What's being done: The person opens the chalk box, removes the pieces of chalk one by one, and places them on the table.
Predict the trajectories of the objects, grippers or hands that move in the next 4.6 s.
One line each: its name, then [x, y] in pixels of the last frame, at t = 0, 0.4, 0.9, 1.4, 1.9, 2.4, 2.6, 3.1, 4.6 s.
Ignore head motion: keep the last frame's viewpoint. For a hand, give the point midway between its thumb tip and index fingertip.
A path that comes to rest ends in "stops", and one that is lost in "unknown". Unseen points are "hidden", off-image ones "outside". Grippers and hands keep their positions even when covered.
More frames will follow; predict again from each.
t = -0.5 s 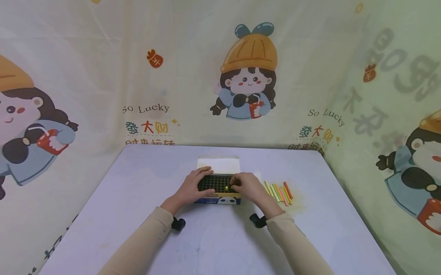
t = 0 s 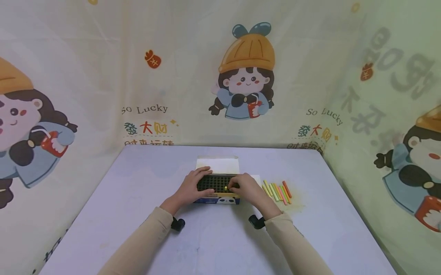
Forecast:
yellow chalk stick: [225, 189] [226, 188] [225, 188] [225, 187] [225, 187] [225, 187] [225, 186] [225, 185] [227, 180]
right hand: [228, 192] [227, 192] [225, 192] [224, 191] [224, 190] [224, 189] [223, 189] [224, 187] [229, 174]

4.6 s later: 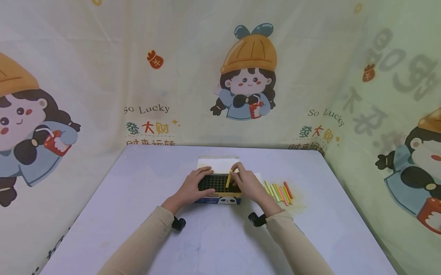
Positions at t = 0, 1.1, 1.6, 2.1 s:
yellow chalk stick: [229, 180] [256, 174] [263, 176] [265, 183]
right hand: [230, 174] [256, 166] [264, 170] [267, 182]

